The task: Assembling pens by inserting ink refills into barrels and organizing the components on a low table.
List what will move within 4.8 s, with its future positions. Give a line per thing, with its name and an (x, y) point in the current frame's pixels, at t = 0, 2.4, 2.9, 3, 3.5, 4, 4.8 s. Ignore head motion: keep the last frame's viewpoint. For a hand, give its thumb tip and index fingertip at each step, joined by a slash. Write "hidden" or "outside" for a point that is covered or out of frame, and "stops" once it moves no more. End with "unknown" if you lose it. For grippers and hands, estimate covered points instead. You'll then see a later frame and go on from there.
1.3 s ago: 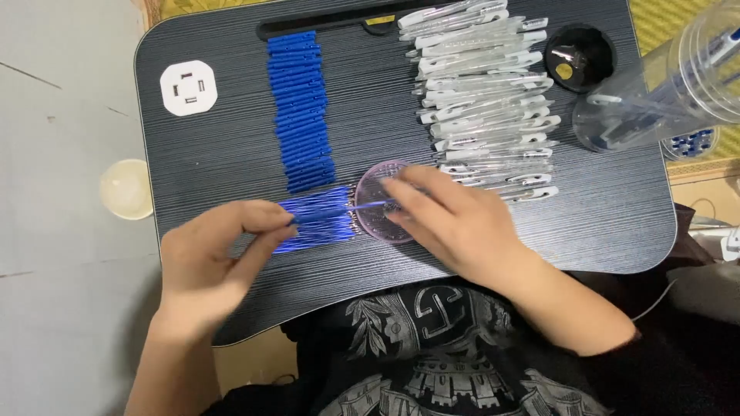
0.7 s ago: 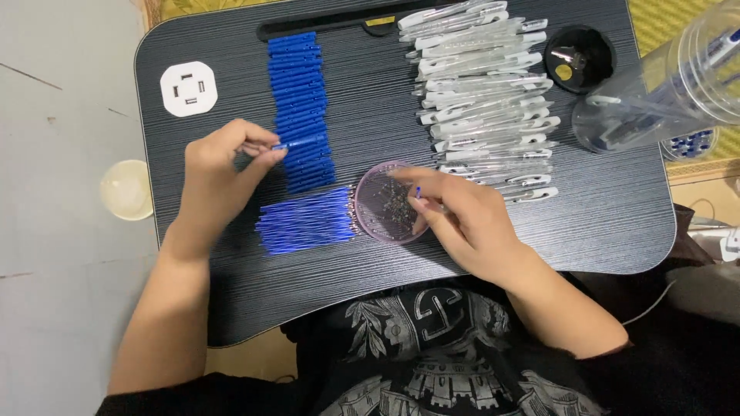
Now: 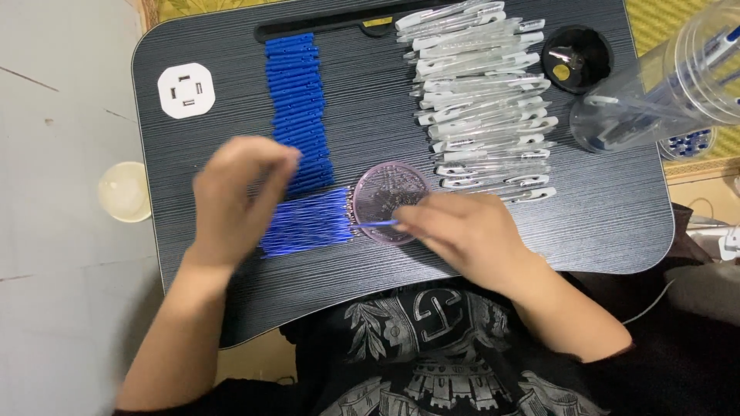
clear pen barrel with white clip: hidden hidden hidden hidden (602, 193) (438, 244) (466, 256)
left hand: (297, 161)/(298, 156) (240, 215)/(241, 180) (222, 215)/(235, 181) (222, 216)/(235, 183) (251, 246)/(239, 232) (392, 269)/(385, 257) (370, 257)/(366, 250)
right hand: (408, 224)/(397, 217) (656, 74)/(657, 80) unknown

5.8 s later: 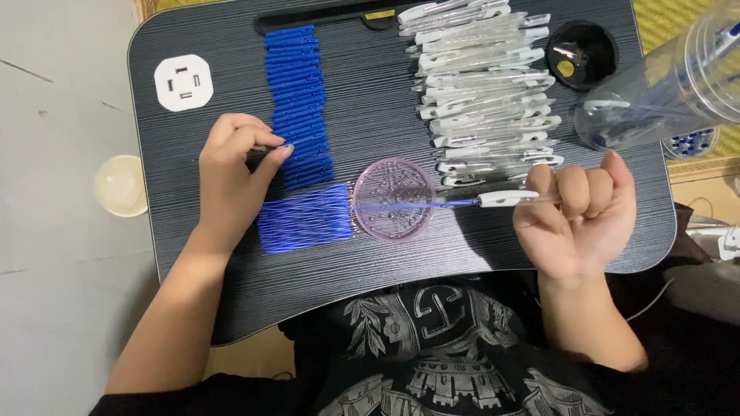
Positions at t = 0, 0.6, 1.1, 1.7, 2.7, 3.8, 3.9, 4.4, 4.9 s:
clear pen barrel with white clip: (527, 199) (528, 198) (528, 198) (511, 202) (493, 176) hidden hidden hidden hidden
blue ink refill: (414, 206) (411, 207) (412, 206) (392, 212) (298, 222) (289, 227) (289, 227) hidden hidden
left hand: (288, 151)/(280, 146) (305, 188)/(302, 179) (298, 183)/(294, 179) (328, 222)/(336, 186) (268, 224)/(261, 223) (239, 222)/(228, 183) (237, 221)/(229, 180) (252, 222)/(240, 181) (249, 241)/(230, 205)
right hand: (612, 158)/(600, 220) (610, 159)/(600, 220) (611, 159)/(603, 221) (595, 158)/(588, 222) (498, 179)/(490, 175) (727, 63)/(696, 62) (694, 57)/(673, 75) (654, 86)/(664, 97) (714, 124)/(732, 88)

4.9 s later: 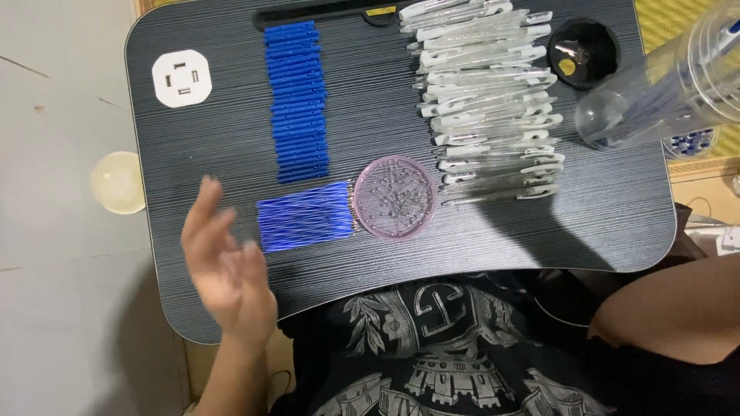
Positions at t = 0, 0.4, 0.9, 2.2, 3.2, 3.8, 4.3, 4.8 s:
clear pen barrel with white clip: hidden (479, 242) (473, 257) (563, 182) (492, 209) (557, 138) (513, 92) hidden
blue pen plunger: hidden (389, 279) hidden (305, 140) hidden hidden hidden hidden
blue ink refill: hidden hidden hidden (470, 199) (380, 229) (299, 216) hidden hidden
left hand: (255, 242)/(236, 206) (401, 274)/(401, 261) (372, 245)/(375, 254) (283, 147)/(277, 144) (359, 244)/(365, 228) (279, 226)/(271, 221) (291, 230)/(283, 222) (292, 230)/(284, 222)
right hand: (716, 127)/(735, 91) (553, 206)/(531, 212) (547, 254)/(513, 253) (635, 162)/(619, 173) (539, 195)/(535, 195) (551, 142)/(599, 121) (505, 108)/(493, 92) (517, 112)/(511, 97)

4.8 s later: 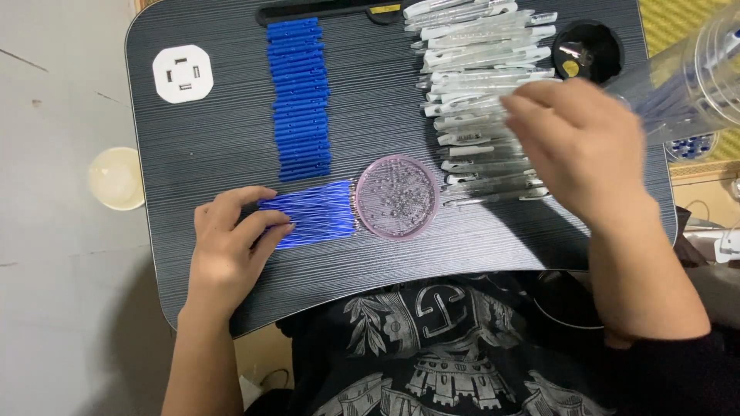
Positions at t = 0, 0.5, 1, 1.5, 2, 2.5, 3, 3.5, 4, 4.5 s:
clear pen barrel with white clip: hidden hidden hidden (578, 270) (456, 270) (430, 279) (459, 225) hidden hidden hidden
blue pen plunger: hidden hidden hidden hidden (478, 251) (406, 280) (340, 256) (305, 145) (305, 148) hidden
blue ink refill: hidden hidden hidden hidden hidden hidden (436, 224) (459, 210) (456, 212) (441, 223)
left hand: (290, 228)/(282, 220) (290, 231)/(282, 219) (289, 232)/(280, 222) (364, 278)/(360, 249) (438, 296)/(423, 283) (407, 284)/(399, 277) (315, 270)/(304, 267) (283, 155)/(276, 148) (290, 152)/(283, 147) (306, 173)/(304, 167)
right hand: (519, 111)/(514, 95) (694, 41)/(678, 66) (681, 80)/(674, 69) (565, 302)/(583, 312) (445, 289)/(437, 270) (430, 291)/(408, 263) (485, 244)/(455, 213) (501, 231)/(478, 201) (497, 234)/(472, 201) (495, 249)/(461, 213)

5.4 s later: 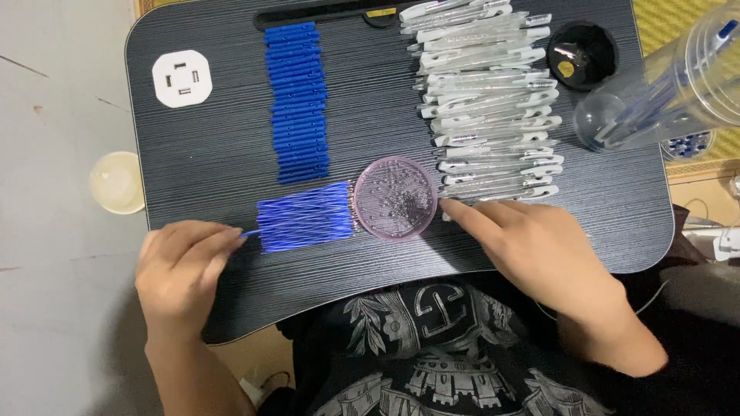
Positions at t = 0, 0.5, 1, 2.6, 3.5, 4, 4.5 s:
clear pen barrel with white clip: (446, 215) (447, 211) (566, 179) hidden hidden hidden hidden
blue ink refill: (272, 230) (288, 228) hidden hidden hidden hidden hidden
left hand: (235, 238)/(232, 235) (247, 234)/(244, 229) (259, 233)/(248, 229) (258, 230)/(242, 224) (257, 235)/(241, 228) (258, 241)/(241, 231) (374, 271)/(374, 244)
right hand: (482, 238)/(453, 200) (479, 225)/(461, 198) (557, 156)/(562, 131) (685, 58)/(670, 75) (636, 82)/(640, 79) (665, 64)/(664, 69) (675, 157)/(668, 154)

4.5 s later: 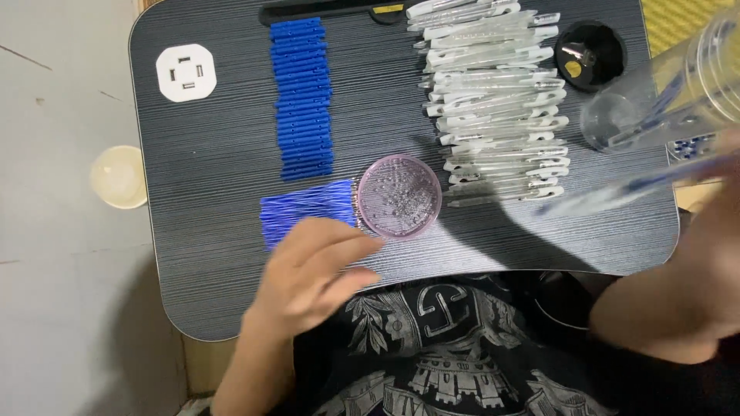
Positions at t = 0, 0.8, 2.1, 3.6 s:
clear pen barrel with white clip: (642, 185) (453, 226) (534, 178) (549, 186)
blue ink refill: hidden hidden (426, 198) (237, 251)
left hand: (376, 269)/(376, 242) (374, 234)/(374, 235) (291, 155)/(286, 147) (269, 239)/(257, 224)
right hand: (680, 158)/(674, 154) (484, 219)/(472, 221) (569, 167)/(563, 175) (564, 188)/(567, 177)

